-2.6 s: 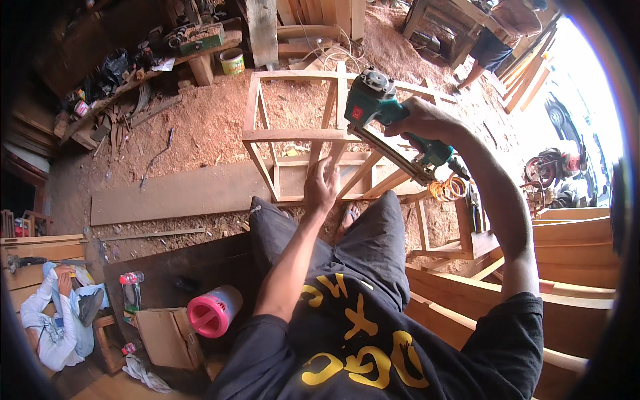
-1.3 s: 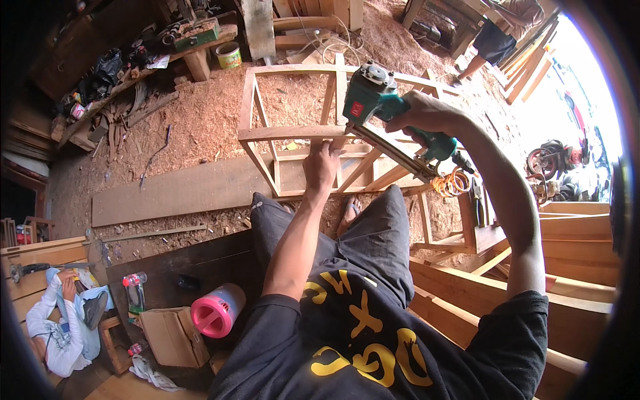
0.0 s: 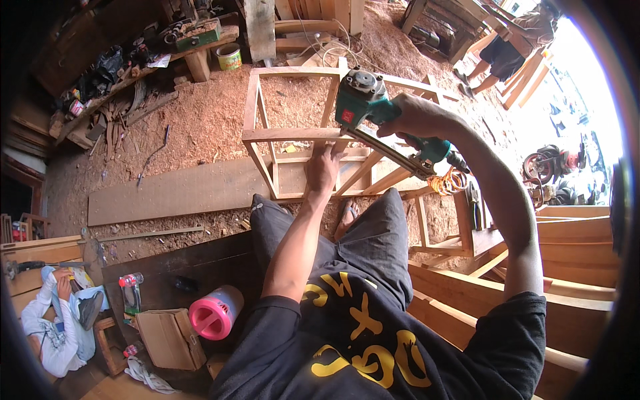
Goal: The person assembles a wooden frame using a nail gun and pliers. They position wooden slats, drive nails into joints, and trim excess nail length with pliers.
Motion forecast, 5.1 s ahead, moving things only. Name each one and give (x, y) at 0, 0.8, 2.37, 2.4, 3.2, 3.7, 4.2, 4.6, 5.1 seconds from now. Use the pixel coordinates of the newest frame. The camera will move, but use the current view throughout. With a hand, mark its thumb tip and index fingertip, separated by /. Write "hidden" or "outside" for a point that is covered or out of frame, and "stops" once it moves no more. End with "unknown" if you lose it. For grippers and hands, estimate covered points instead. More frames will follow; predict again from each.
teal pneumatic nail gun: (386, 122) (425, 206) (502, 208) (503, 207) (493, 217) stops
pliers with green and yellow handles: (474, 203) (474, 203) (474, 203) (474, 203) (442, 213) (348, 193) (344, 183) stops
left hand: (345, 153)/(331, 142) (346, 148)/(331, 139) (326, 157)/(316, 153) (330, 159)/(317, 153) (326, 223)/(323, 223) (325, 218)/(326, 217) (310, 140)/(312, 133) (356, 116)/(342, 100) (354, 119)/(339, 101)
right hand: (383, 135)/(392, 133) (409, 222)/(415, 215) (487, 218)/(500, 215) (487, 216)/(499, 213) (431, 219)/(430, 211) (347, 209)/(343, 202) (337, 198)/(337, 192) (343, 200)/(337, 189) (350, 198)/(338, 190)

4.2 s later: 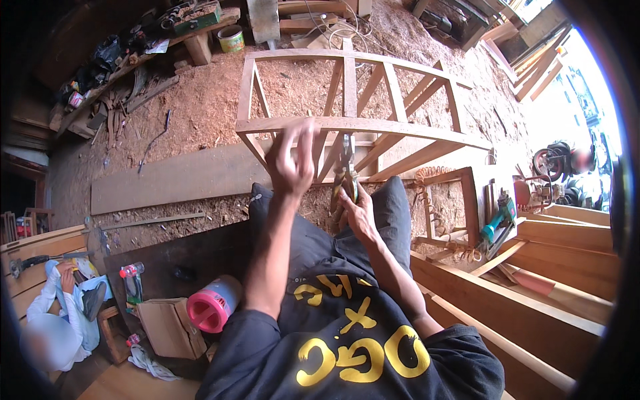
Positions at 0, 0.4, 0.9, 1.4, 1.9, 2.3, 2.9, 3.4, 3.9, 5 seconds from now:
pliers with green and yellow handles: (347, 176) (347, 174) (347, 176) (346, 173) (365, 172) (349, 161) (367, 198) (375, 162) stops
left hand: (309, 130)/(311, 122) (361, 102)/(346, 84) (360, 105)/(344, 85) (360, 104)/(342, 84) (359, 106)/(345, 87) (359, 107)/(346, 89) (362, 104)/(349, 88) stops
right hand: (340, 191)/(340, 184) (345, 193)/(340, 180) (353, 192)/(340, 183) (350, 184)/(329, 172) (361, 180)/(352, 189) (347, 151)/(338, 152) (364, 217)/(369, 198) (380, 179)/(383, 154) (383, 175)/(382, 152) (388, 173)/(382, 178)

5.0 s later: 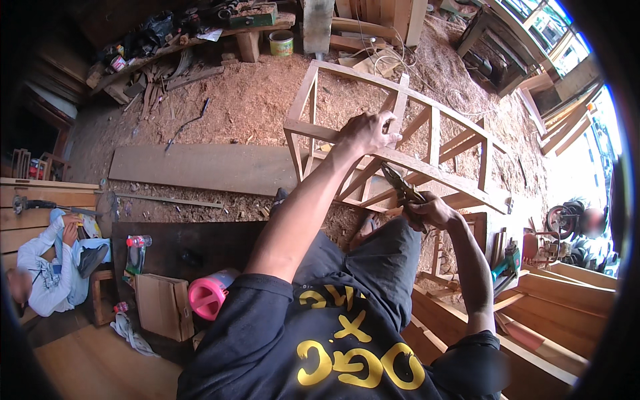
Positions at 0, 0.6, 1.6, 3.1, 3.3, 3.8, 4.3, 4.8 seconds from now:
pliers with green and yellow handles: (403, 189) (386, 211) (404, 188) (404, 190) (401, 188) (400, 192) (408, 192) (397, 190)
right hand: (410, 205)/(403, 209) (394, 228)/(393, 225) (407, 201)/(406, 192) (412, 204)/(408, 191) (407, 206)/(407, 201) (404, 209)/(400, 202) (409, 211)/(403, 209) (404, 205)/(405, 204)

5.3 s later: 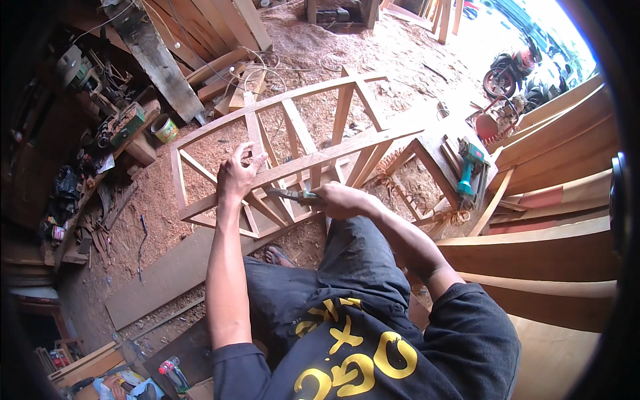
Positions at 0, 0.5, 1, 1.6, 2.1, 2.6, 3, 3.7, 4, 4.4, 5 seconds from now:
pliers with green and yellow handles: (302, 197) (304, 197) (307, 192) (307, 190) (311, 185) (309, 187) (305, 189) (304, 189) (311, 195) (313, 182) (295, 180)
right hand: (320, 208)/(318, 206) (316, 205)/(316, 201) (316, 200)/(322, 199) (327, 194)/(324, 190) (322, 196)/(323, 200) (319, 198)/(320, 200) (326, 190)/(318, 181) (325, 192)/(322, 186) (322, 203)/(327, 206) (322, 193)/(321, 192) (315, 188)/(315, 187)

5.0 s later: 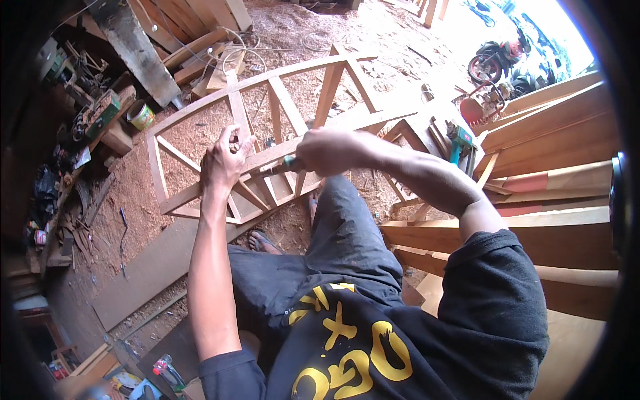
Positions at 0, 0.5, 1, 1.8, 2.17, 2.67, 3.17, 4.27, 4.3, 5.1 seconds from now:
pliers with green and yellow handles: (286, 163) (314, 232) (296, 227) (276, 208) (289, 197) (287, 206) (288, 194) (296, 204) (296, 204) (292, 199)
right hand: (308, 171)/(307, 170) (323, 237)/(325, 231) (297, 243)/(292, 244) (270, 224)/(271, 229) (282, 214)/(290, 222) (290, 220)/(288, 212) (284, 208)/(291, 217) (301, 221)/(295, 224) (302, 223)/(298, 223) (306, 202)/(292, 213)

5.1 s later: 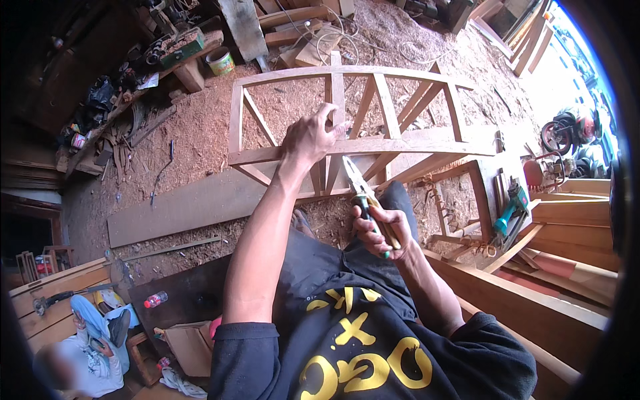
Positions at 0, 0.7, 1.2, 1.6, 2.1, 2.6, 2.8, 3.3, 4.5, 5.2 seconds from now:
pliers with green and yellow handles: (365, 197) (363, 192) (363, 189) (357, 199) (365, 194) (375, 192) (384, 178) (347, 199) (355, 199) (357, 192)
right hand: (376, 205)/(360, 211) (376, 200)/(361, 202) (378, 205)/(375, 196) (358, 218)/(347, 217) (373, 205)/(359, 207) (380, 210)/(367, 210) (385, 205)/(374, 205) (339, 213)/(339, 216) (361, 202)/(348, 209) (361, 212)/(361, 190)

